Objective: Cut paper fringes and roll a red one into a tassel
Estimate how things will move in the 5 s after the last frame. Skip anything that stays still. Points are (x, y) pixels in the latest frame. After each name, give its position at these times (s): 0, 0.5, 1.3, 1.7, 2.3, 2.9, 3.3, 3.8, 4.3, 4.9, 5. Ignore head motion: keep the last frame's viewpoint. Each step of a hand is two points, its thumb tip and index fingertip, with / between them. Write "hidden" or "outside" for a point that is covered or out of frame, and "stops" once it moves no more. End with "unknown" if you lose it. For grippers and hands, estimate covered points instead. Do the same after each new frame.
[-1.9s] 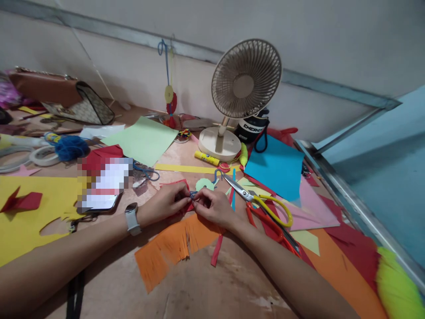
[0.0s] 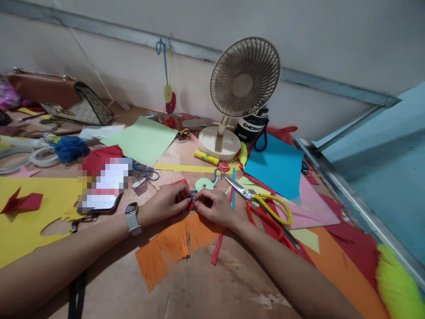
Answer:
red paper fringe strip: (181, 194) (181, 192) (181, 192) (181, 193) (183, 193) (181, 193) (182, 193) (179, 190) (177, 185) stops
right hand: (198, 203)/(194, 203) (198, 201)/(193, 193) (198, 200)/(192, 192) (197, 199)/(191, 197) (198, 197)/(193, 197) (200, 196)/(195, 197) (201, 200)/(197, 200) (200, 204)/(196, 205) (199, 204)/(195, 205) (203, 197)/(199, 199) (207, 191)/(203, 193)

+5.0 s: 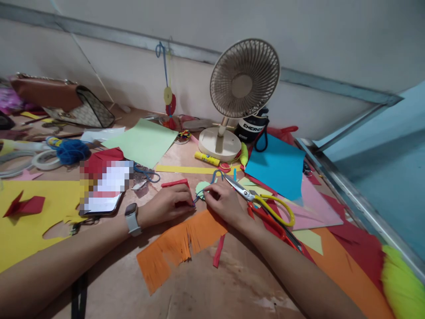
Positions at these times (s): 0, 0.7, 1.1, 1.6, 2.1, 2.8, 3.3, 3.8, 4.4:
red paper fringe strip: (178, 185) (178, 184) (179, 184) (180, 185) (182, 193) (181, 195) (179, 194) (179, 191) (185, 194)
left hand: (194, 209)/(192, 209) (194, 208)/(194, 208) (194, 209)/(194, 210) (196, 213)/(195, 212) (193, 198)/(201, 197) (196, 199)/(195, 191) (193, 198)/(193, 191) (192, 199)/(196, 197) (190, 196)/(198, 192)
right hand: (208, 193)/(204, 194) (199, 199)/(200, 198) (203, 191)/(206, 194) (204, 191)/(205, 194) (200, 192)/(200, 193) (200, 192)/(197, 192) (196, 195)/(204, 204) (200, 196)/(205, 202) (205, 191)/(208, 198)

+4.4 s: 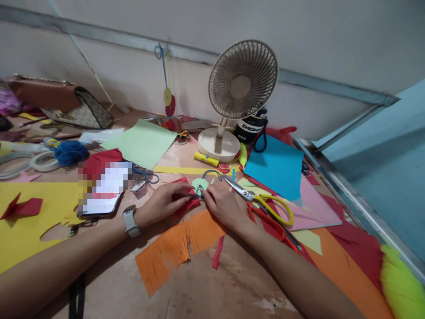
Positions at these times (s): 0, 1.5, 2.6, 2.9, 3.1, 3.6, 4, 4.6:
red paper fringe strip: (184, 195) (176, 185) (183, 184) stops
left hand: (189, 197)/(198, 193) (190, 202)/(194, 202) (191, 204)/(197, 201) (193, 205)/(196, 201) (194, 204)/(196, 203) (194, 203)/(194, 202) stops
right hand: (204, 192)/(207, 199) (194, 205)/(197, 210) (198, 189)/(200, 197) (197, 191)/(200, 201) (196, 191)/(200, 202) (197, 194)/(196, 195) (197, 194)/(194, 188) (198, 206)/(192, 192)

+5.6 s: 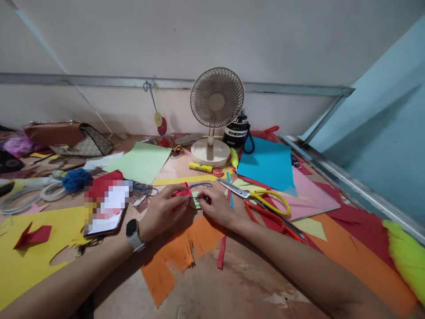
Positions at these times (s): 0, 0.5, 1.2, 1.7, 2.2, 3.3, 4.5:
left hand: (186, 203)/(192, 199) (186, 204)/(191, 201) (195, 210)/(192, 208) (193, 209)/(189, 210) (190, 203)/(190, 207) (189, 214)/(187, 214) (194, 214)/(189, 217)

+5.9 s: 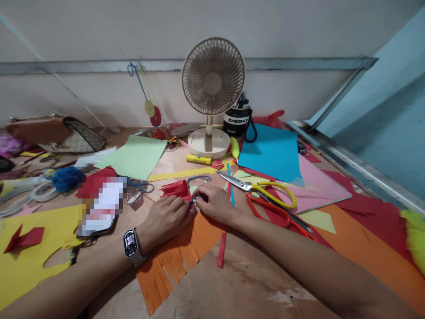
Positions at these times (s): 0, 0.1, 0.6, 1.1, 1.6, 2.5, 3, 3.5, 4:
blue yarn with green paper discs: (193, 192) (193, 192) (193, 192) (193, 192) (194, 192) (197, 191) (198, 191) (196, 192) (194, 179)
left hand: (193, 211)/(187, 214) (193, 209)/(186, 213) (189, 210)/(184, 215) (190, 210)/(184, 216) (186, 208)/(181, 214) (182, 207)/(178, 214) (182, 207)/(178, 213) (192, 205)/(190, 200) (187, 204)/(189, 199)
right hand: (198, 197)/(193, 199) (198, 197)/(193, 199) (198, 197)/(193, 199) (198, 197)/(193, 198) (201, 196)/(195, 199) (205, 187)/(202, 192) (205, 187)/(203, 191) (201, 193)/(193, 194) (201, 193)/(189, 181)

